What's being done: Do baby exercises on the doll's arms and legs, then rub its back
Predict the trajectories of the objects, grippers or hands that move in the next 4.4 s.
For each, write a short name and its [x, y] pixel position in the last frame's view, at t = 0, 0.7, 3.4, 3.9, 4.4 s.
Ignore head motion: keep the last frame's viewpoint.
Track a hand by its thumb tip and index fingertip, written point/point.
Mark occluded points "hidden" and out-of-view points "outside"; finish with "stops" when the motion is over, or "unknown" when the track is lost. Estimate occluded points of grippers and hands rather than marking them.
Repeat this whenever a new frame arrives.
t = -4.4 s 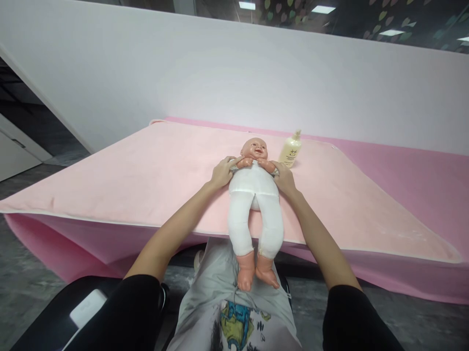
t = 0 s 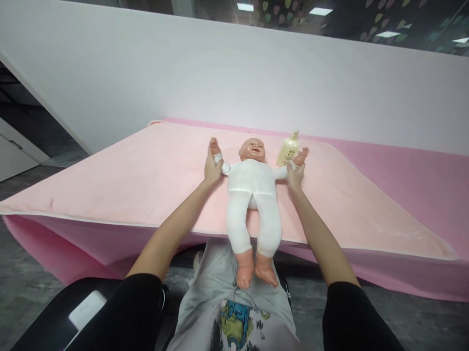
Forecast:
right hand: [288, 164]/[293, 153] [271, 170]/[271, 162] [275, 173]/[269, 163] [281, 167]/[285, 161] [275, 171]/[274, 161]

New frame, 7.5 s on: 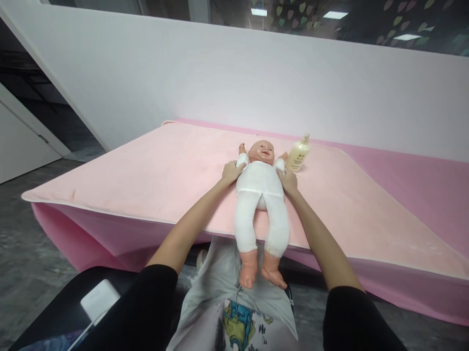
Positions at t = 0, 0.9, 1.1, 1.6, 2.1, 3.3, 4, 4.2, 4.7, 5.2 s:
left hand: [246, 165]/[241, 170] [236, 174]/[240, 171] [239, 172]/[243, 168] [244, 165]/[245, 166] [244, 162]/[240, 169] [241, 168]/[243, 167] [243, 162]/[239, 170] [243, 164]/[241, 169] [235, 173]/[241, 170] [242, 171]/[244, 167]
right hand: [277, 170]/[278, 174] [283, 178]/[284, 178] [285, 177]/[281, 169] [283, 173]/[281, 172] [279, 168]/[281, 175] unknown

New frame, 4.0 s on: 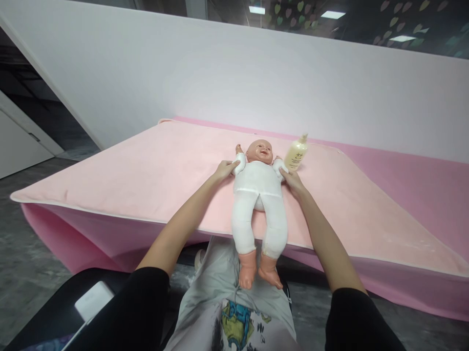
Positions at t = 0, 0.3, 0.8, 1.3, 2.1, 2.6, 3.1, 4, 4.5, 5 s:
left hand: [241, 162]/[237, 169] [241, 163]/[240, 168] [233, 172]/[239, 169] [240, 170]/[242, 166] [238, 171]/[243, 164] [238, 172]/[242, 166] [240, 163]/[243, 164] stops
right hand: [278, 168]/[277, 170] [278, 169]/[278, 171] [279, 177]/[280, 173] [282, 174]/[280, 170] [278, 174]/[277, 172] [281, 174]/[280, 172] [290, 172]/[285, 163] [285, 165]/[282, 165] stops

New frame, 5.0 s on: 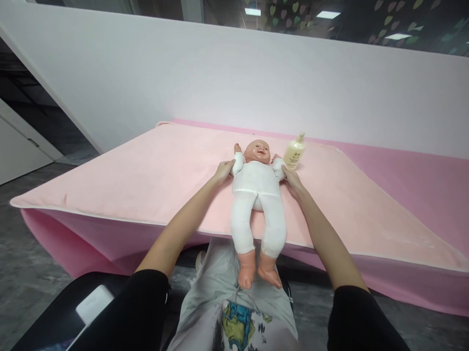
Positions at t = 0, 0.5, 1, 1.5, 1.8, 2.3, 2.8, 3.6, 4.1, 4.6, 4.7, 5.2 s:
left hand: [237, 161]/[238, 166] [235, 172]/[237, 169] [239, 171]/[243, 165] [238, 162]/[241, 164] [238, 160]/[239, 165] [238, 160]/[239, 165] [238, 160]/[239, 165] [235, 168]/[237, 165] [234, 173]/[234, 169] [237, 171]/[238, 166] [238, 171]/[239, 164] [237, 160]/[238, 163]
right hand: [280, 165]/[277, 165] [278, 176]/[278, 171] [286, 173]/[281, 165] [285, 172]/[282, 165] [286, 174]/[284, 167] [283, 166]/[280, 165] [282, 166]/[278, 165] [282, 166]/[278, 163] [278, 178]/[278, 172] [280, 171]/[281, 171] [283, 172]/[282, 167] [285, 170]/[282, 165]

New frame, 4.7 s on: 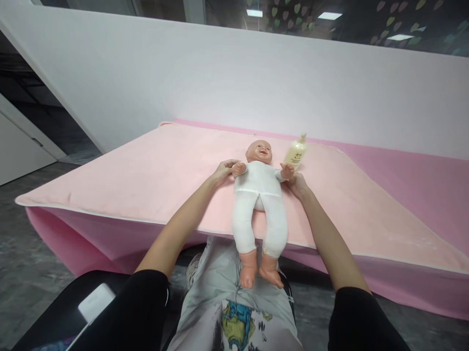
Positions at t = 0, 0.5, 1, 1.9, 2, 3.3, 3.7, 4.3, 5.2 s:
left hand: [239, 171]/[241, 164] [239, 161]/[240, 163] [238, 161]/[240, 163] [236, 173]/[234, 169] [234, 173]/[230, 171] [241, 170]/[243, 161] [237, 164]/[234, 151] [206, 153]/[207, 154] [245, 212]/[252, 207]

